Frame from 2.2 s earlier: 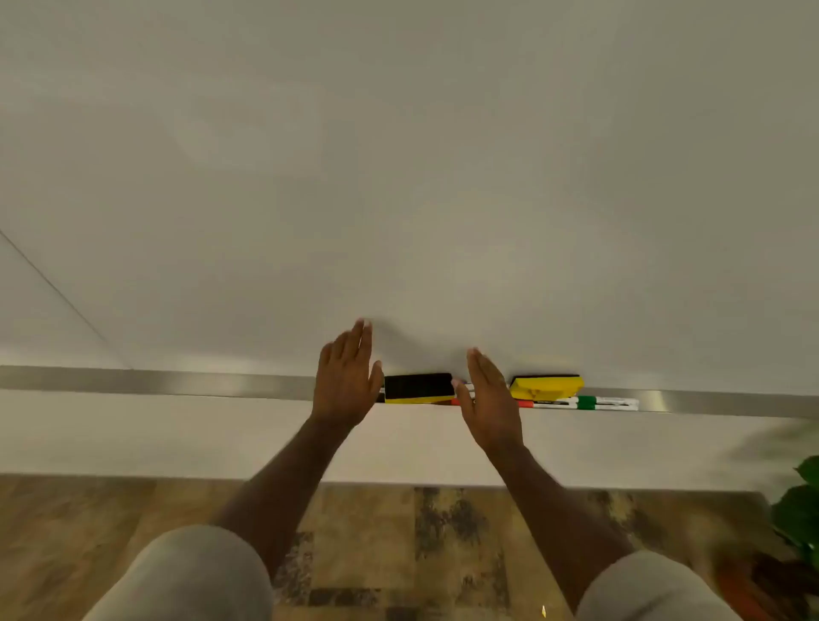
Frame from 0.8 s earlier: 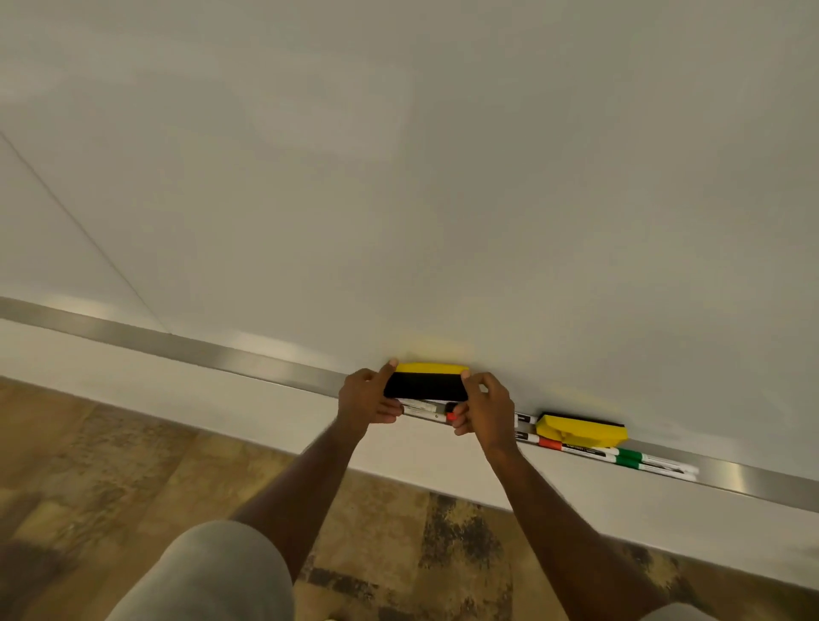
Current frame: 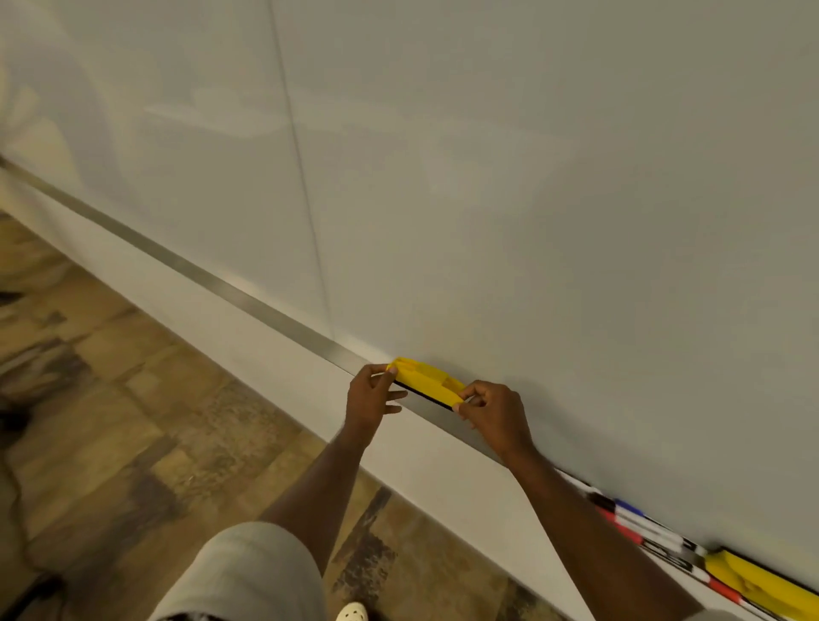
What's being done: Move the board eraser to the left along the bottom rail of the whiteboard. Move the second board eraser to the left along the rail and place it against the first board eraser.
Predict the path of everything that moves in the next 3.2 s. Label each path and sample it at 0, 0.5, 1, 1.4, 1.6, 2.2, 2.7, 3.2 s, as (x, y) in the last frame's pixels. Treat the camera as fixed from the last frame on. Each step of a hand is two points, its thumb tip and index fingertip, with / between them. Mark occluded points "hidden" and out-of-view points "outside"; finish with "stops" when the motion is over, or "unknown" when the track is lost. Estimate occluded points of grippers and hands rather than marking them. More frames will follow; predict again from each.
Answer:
yellow board eraser: (426, 383) (342, 338) (332, 340) (328, 333) (330, 325) (369, 339) hidden hidden
yellow board eraser: (765, 585) (765, 585) (765, 585) (765, 585) (765, 585) (765, 585) (765, 585) (782, 594)
left hand: (394, 368)/(393, 371) (321, 339)/(321, 337) (312, 345)/(311, 341) (307, 340)/(307, 328) (326, 323)/(331, 318) (527, 403)/(536, 412) (711, 556)/(698, 555) (731, 570)/(737, 581)
right hand: (454, 408)/(460, 406) (363, 365)/(367, 365) (351, 365)/(354, 368) (353, 360)/(355, 360) (370, 357)/(370, 360) (575, 432)/(572, 432) outside outside

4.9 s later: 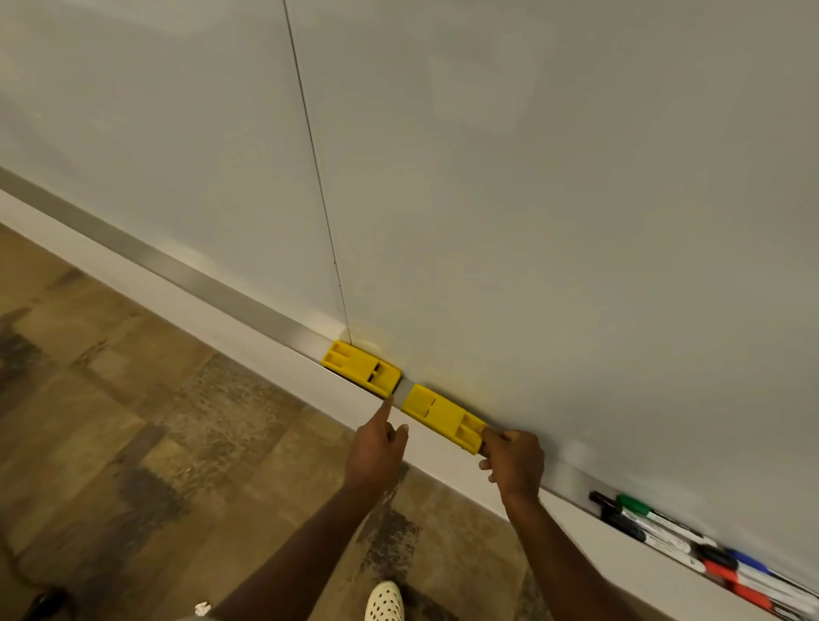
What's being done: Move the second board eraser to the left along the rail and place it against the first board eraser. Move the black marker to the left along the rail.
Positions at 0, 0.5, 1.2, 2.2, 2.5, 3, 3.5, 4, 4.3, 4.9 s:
yellow board eraser: (445, 417) (430, 405) (419, 398) stops
black-capped marker: (745, 571) (745, 571) (745, 571) (745, 571) (745, 571) (722, 557) (720, 555) (720, 553) (692, 534) (533, 459)
black-capped marker: (639, 522) (639, 522) (639, 522) (639, 522) (639, 522) (632, 518) (596, 503) (578, 491) (577, 479) (467, 447)
black-capped marker: (650, 540) (650, 540) (650, 540) (650, 540) (650, 540) (639, 535) (601, 513) (580, 503) (574, 474) (453, 441)
left hand: (402, 422)/(385, 392) (384, 422)/(375, 394) (652, 529)/(663, 518) (634, 566)/(649, 550) (623, 570)/(637, 543) (641, 550)/(647, 535) (606, 521)/(614, 508) (589, 504)/(591, 491) (592, 499)/(592, 486) (475, 445)/(472, 442)
right hand: (484, 429)/(482, 448) (467, 411)/(465, 433) (716, 558)/(698, 559) outside outside (783, 603)/(758, 559) (775, 602)/(755, 568) (765, 599)/(747, 561) (727, 580)/(715, 551) (558, 473)/(541, 463)

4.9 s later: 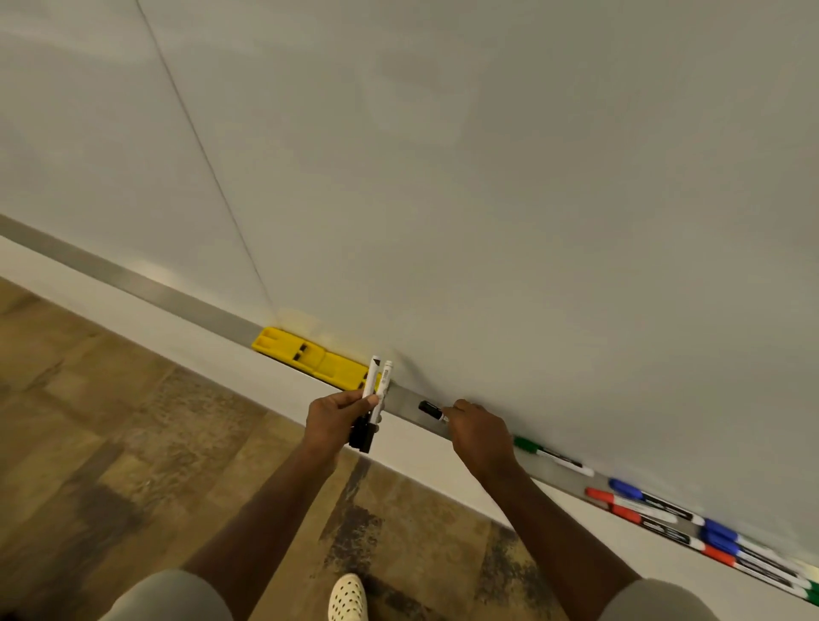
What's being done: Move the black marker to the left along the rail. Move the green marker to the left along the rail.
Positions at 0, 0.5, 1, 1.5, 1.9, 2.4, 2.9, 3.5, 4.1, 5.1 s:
black-capped marker: (439, 414) (396, 407) (415, 417) stops
black-capped marker: (376, 405) (329, 380) (420, 384) (467, 421) (463, 421) (431, 413) (437, 412) (415, 407) stops
black-capped marker: (365, 401) (322, 375) (422, 383) (464, 416) (438, 391) (429, 397) (421, 386) (433, 406) (422, 401) (415, 398)
green-capped marker: (553, 456) (553, 456) (553, 456) (553, 456) (553, 456) (553, 456) (553, 456) (553, 456) (550, 472) (546, 472)
green-capped marker: (813, 598) (813, 598) (813, 598) (813, 598) (813, 598) (813, 598) (813, 598) (813, 598) (813, 598) outside
green-capped marker: (815, 588) (815, 588) (815, 588) (815, 588) (815, 588) (815, 588) (815, 588) (815, 588) (815, 588) outside
left hand: (376, 397)/(376, 397) (327, 372)/(326, 372) (415, 391)/(418, 383) (457, 420)/(466, 415) (429, 394)/(435, 379) (420, 394)/(425, 387) (413, 386)/(416, 376) (413, 411)/(422, 403) (440, 406)/(446, 406) (542, 475)/(553, 471)
right hand: (459, 423)/(447, 417) (415, 412)/(407, 409) (445, 384)/(445, 375) (491, 433)/(491, 421) (492, 430)/(492, 428) (464, 427)/(455, 430) (466, 429)/(462, 433) (485, 447)/(477, 441) (583, 488)/(577, 478) outside

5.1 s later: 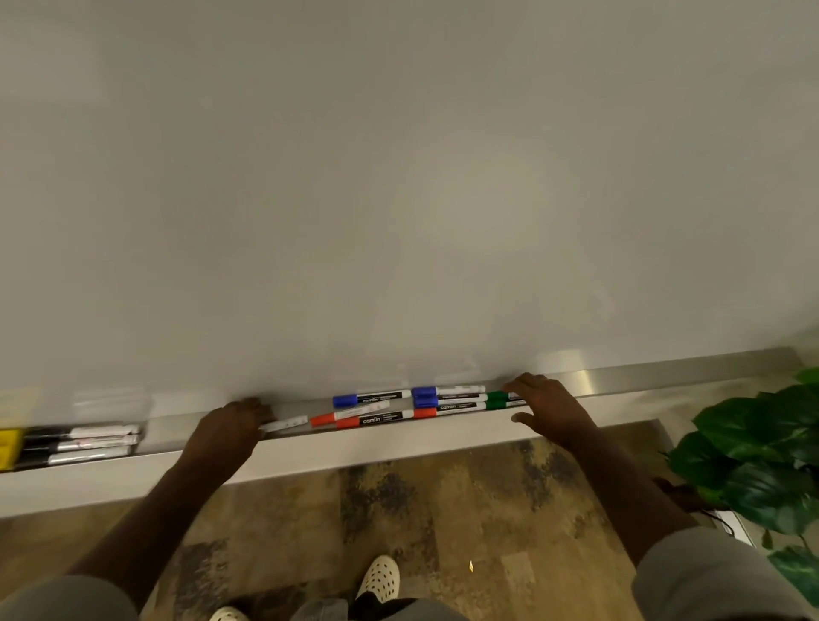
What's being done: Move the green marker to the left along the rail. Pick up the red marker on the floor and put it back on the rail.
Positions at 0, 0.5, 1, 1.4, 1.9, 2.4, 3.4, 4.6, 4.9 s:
green-capped marker: (276, 425) (273, 423) (232, 417) (95, 443) outside (77, 423) (179, 434) stops
green-capped marker: (511, 403) (524, 402) (461, 394) (255, 434) (156, 441) (178, 444) stops
green-capped marker: (509, 396) (525, 398) (459, 391) (243, 434) (138, 442) (174, 421) (190, 424) (181, 424) (181, 424)
red-capped marker: (351, 412) (351, 412) (351, 412) (351, 412) (351, 412) (351, 412) (351, 412) (351, 412) (367, 411)
left hand: (254, 435)/(267, 425) (257, 431)/(265, 421) (223, 434)/(230, 422) (98, 461)/(100, 449) outside (60, 442)/(66, 424) (104, 434)/(115, 428) (350, 421)/(351, 402) (355, 435)/(352, 407)
right hand: (513, 416)/(505, 387) (529, 407)/(521, 396) (469, 401)/(462, 388) (259, 435)/(254, 426) (152, 441)/(151, 434) (188, 426)/(187, 408) (210, 441)/(208, 424) (448, 430)/(440, 413) (466, 433)/(458, 409)

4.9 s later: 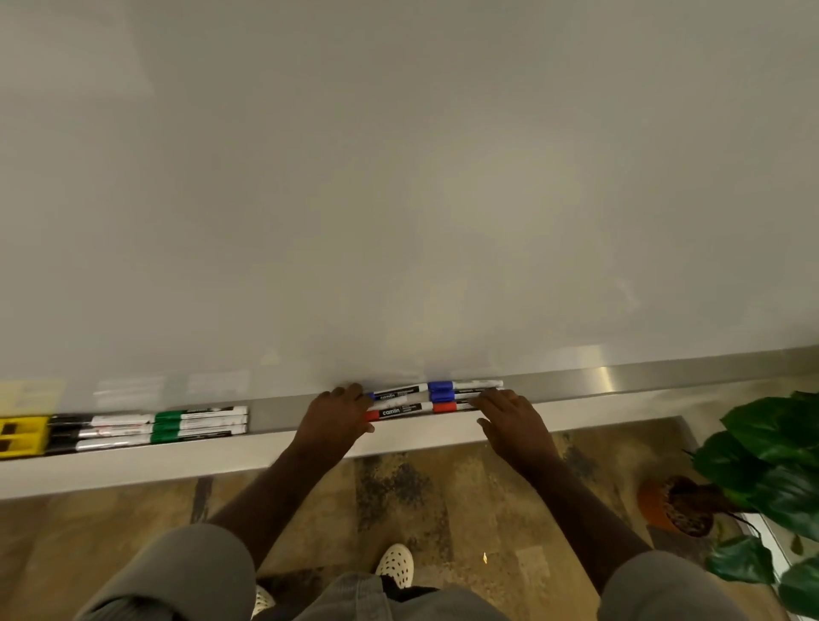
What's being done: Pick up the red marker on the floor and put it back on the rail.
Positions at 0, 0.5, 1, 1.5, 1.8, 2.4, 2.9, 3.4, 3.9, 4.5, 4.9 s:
red-capped marker: (383, 405) (377, 415) (368, 417) (336, 408) (286, 424) (166, 447) (173, 439) (252, 501) (309, 536) (320, 520) (322, 526)
red-capped marker: (398, 411) (398, 411) (398, 411) (398, 411) (398, 411) (398, 411) (398, 411) (398, 411) (398, 411) (398, 411) (357, 508)
red-capped marker: (462, 406) (488, 404) (490, 404) (458, 381) (399, 383) (293, 420) (283, 425) (290, 424) stops
left hand: (371, 429)/(368, 401) (351, 437)/(351, 418) (355, 421)/(350, 410) (318, 426)/(315, 420) (266, 448)/(262, 433) (137, 483)/(130, 465) (149, 460)/(147, 448) (237, 515)/(236, 506) (297, 553)/(292, 546) (312, 527)/(308, 525) (315, 533)/(310, 531)
right hand: (483, 430)/(475, 405) (499, 412)/(497, 398) (504, 414)/(501, 401) (475, 391)/(468, 378) (412, 394)/(404, 380) (292, 420)/(290, 412) (299, 439)/(291, 431) (334, 503)/(334, 497) (359, 511)/(361, 509) stops

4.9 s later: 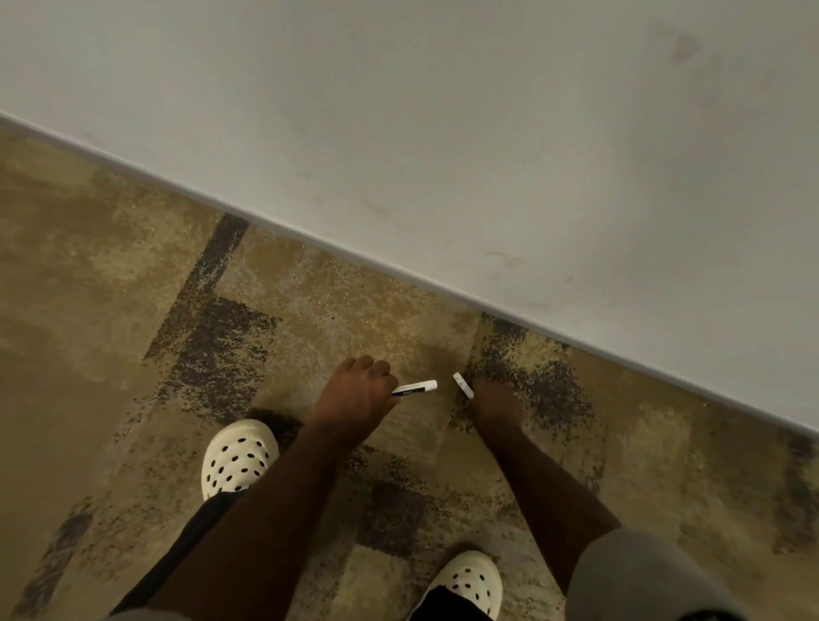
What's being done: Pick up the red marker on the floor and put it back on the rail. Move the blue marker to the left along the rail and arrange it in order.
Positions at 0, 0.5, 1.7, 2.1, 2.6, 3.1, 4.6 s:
red-capped marker: (467, 389) (503, 375) hidden hidden hidden hidden hidden
right hand: (474, 393)/(475, 390) (510, 379)/(505, 376) unknown

